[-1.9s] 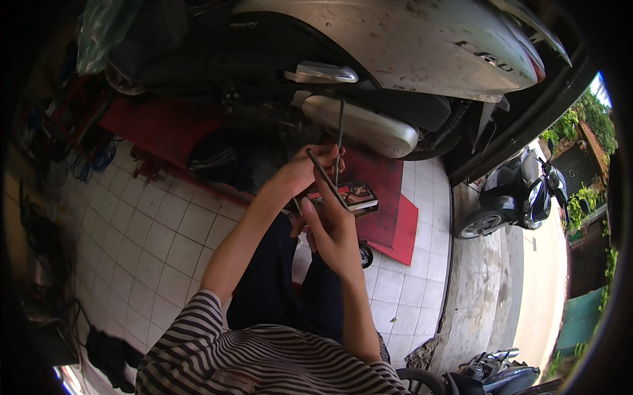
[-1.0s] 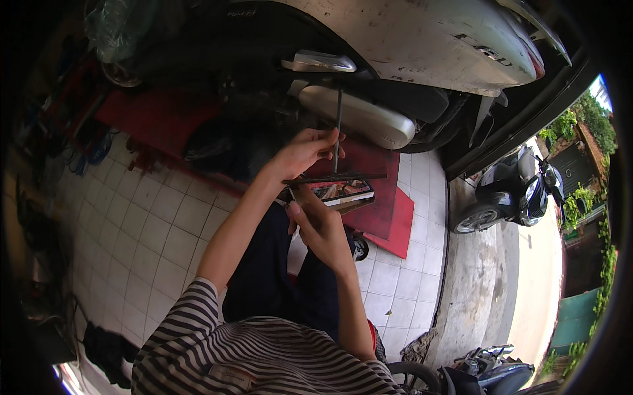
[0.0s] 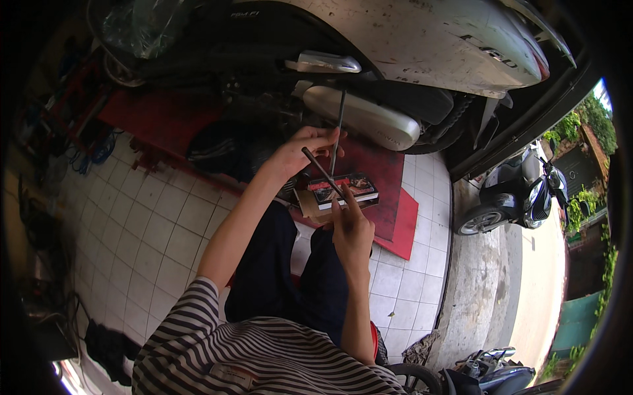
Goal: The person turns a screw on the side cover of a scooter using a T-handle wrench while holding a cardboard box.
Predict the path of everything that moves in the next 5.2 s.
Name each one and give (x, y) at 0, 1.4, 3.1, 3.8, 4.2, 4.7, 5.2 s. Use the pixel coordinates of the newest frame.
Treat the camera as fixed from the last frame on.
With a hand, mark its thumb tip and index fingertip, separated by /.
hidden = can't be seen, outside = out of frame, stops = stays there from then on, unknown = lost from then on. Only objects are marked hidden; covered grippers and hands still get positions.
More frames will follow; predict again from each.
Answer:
metal T-handle wrench: (334, 154) (340, 269) (351, 266) (337, 257) (339, 252) (341, 252) (372, 197)
small metal screw: hidden hidden (301, 218) (325, 165) (332, 159) (338, 163) (381, 117)
left hand: (337, 132)/(344, 140) (322, 230)/(323, 215) (297, 219)/(292, 216) (325, 174)/(333, 178) (331, 167)/(338, 173) (338, 173)/(342, 179) (384, 133)/(383, 128)
right hand: (333, 207)/(348, 182) (339, 287)/(332, 298) (350, 299)/(344, 306) (336, 305)/(330, 309) (337, 304)/(331, 306) (340, 305)/(335, 306) (365, 233)/(354, 237)

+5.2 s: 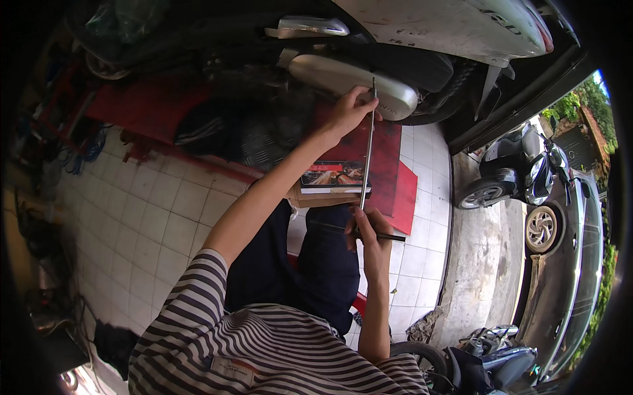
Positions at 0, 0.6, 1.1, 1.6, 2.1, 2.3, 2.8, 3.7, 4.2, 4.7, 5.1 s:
metal T-handle wrench: (367, 170) (368, 148) (373, 148) (369, 136) (369, 139) (367, 140) (364, 140) (364, 144) (373, 142) (367, 141) (355, 137)
left hand: (378, 101)/(377, 97) (375, 80)/(375, 83) (377, 81)/(376, 82) (368, 81)/(374, 86) (336, 169)/(327, 161) (345, 159)/(336, 150) (361, 179)/(356, 171) (359, 166)/(349, 141) (354, 180)/(368, 162) (360, 160)/(334, 122) (347, 170)/(343, 167)
right hand: (361, 210)/(350, 215) (367, 175)/(355, 178) (377, 173)/(360, 171) (371, 159)/(353, 155) (368, 160)/(355, 153) (382, 184)/(385, 174) (350, 188)/(350, 180) (360, 183)/(361, 175) (409, 184)/(433, 164) (371, 184)/(374, 182) (352, 188)/(353, 181)

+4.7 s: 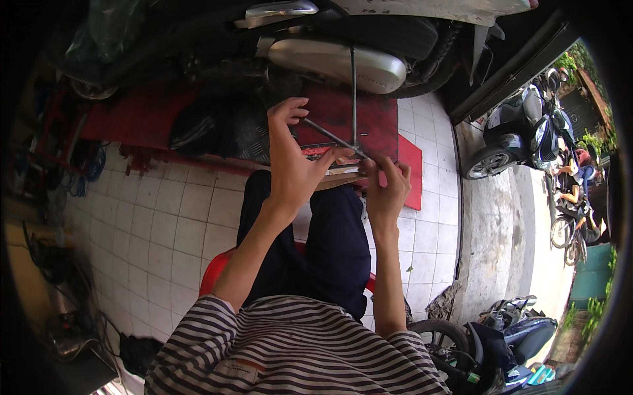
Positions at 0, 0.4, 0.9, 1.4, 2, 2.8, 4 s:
metal T-handle wrench: (354, 115) (342, 112) (348, 108) (356, 108) (333, 101) (349, 110) (346, 100)
left hand: (348, 134)/(314, 99) (338, 146)/(334, 144) (347, 143)/(340, 138) (335, 154)/(329, 149) (315, 133)/(326, 131) (332, 157)/(316, 148) (342, 153)/(336, 125)
right hand: (366, 159)/(369, 156) (348, 165)/(348, 158) (364, 158)/(373, 135) (394, 138)/(400, 137) (343, 168)/(344, 163) (386, 156)/(383, 156) (377, 132)/(380, 131)

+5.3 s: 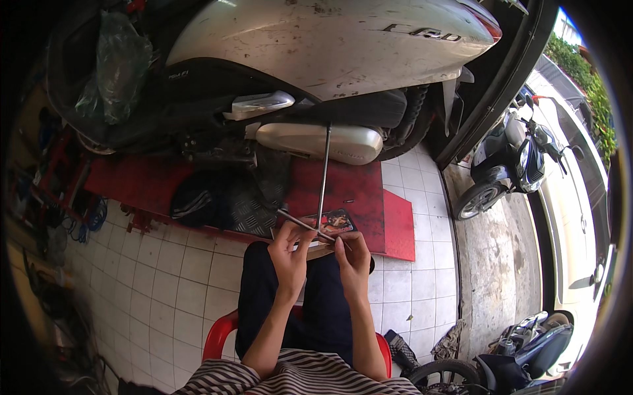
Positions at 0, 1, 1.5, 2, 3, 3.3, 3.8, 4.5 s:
metal T-handle wrench: (322, 192) (325, 192) (330, 190) (327, 192) (325, 192) (335, 192) (332, 193) (329, 193)
left hand: (315, 232)/(308, 219) (320, 227)/(328, 219) (336, 233)/(326, 211) (312, 225)/(277, 202) (315, 228)/(288, 208) (339, 235)/(343, 227) (322, 234)/(310, 209) (334, 235)/(343, 215)
right hand: (337, 240)/(338, 235) (342, 236)/(339, 230) (350, 221)/(354, 213) (353, 233)/(351, 232) (360, 227)/(360, 227) (340, 236)/(343, 222) (369, 226)/(368, 219) (375, 239)/(387, 220)

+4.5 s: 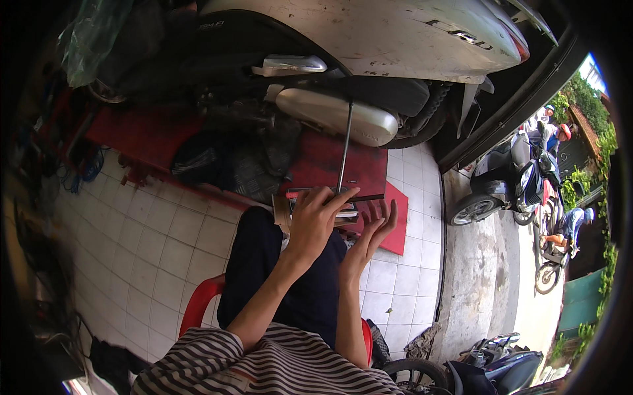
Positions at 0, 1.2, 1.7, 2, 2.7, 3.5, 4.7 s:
metal T-handle wrench: (342, 164) (341, 166) (347, 160) (347, 159) (343, 163) (346, 158) (345, 254)
left hand: (340, 207)/(353, 188) (337, 166)/(346, 179) (353, 170)/(352, 182) (351, 167)/(349, 178) (346, 163)/(344, 174) (353, 158)/(351, 169) (311, 257)/(307, 246)
right hand: (380, 216)/(393, 201) (345, 217)/(346, 205) (317, 213)/(330, 179) (340, 214)/(368, 193) (300, 219)/(314, 192) (312, 226)/(344, 189) (347, 282)/(336, 282)

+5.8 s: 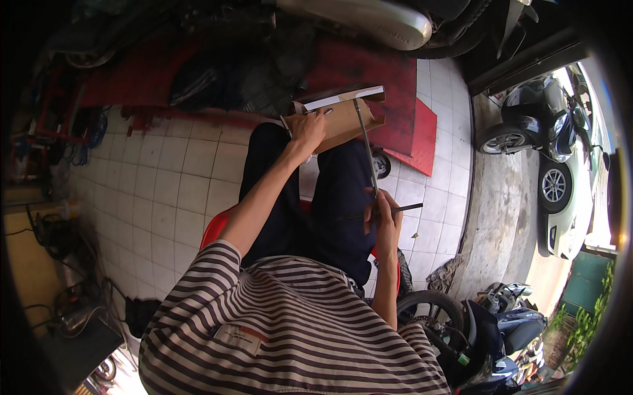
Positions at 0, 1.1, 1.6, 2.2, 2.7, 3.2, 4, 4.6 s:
metal T-handle wrench: (371, 168) (386, 164) (390, 164) (395, 156) (393, 157) (395, 170) (373, 181) (374, 177)
small metal screw: hidden hidden hidden hidden (318, 100) (328, 115) (356, 89) (398, 83)
left hand: (326, 121)/(320, 108) (336, 116)/(332, 109) (326, 139)/(323, 136) (304, 93)/(300, 97) (308, 92)/(306, 92) (318, 107)/(317, 104) (363, 97)/(366, 104) (401, 108)/(401, 100)
right hand: (383, 192)/(366, 190) (396, 178)/(382, 179) (415, 194)/(405, 207) (435, 190)/(423, 199) (439, 193)/(430, 196) (440, 203)/(432, 205) (382, 228)/(372, 227) (361, 217)/(357, 207)

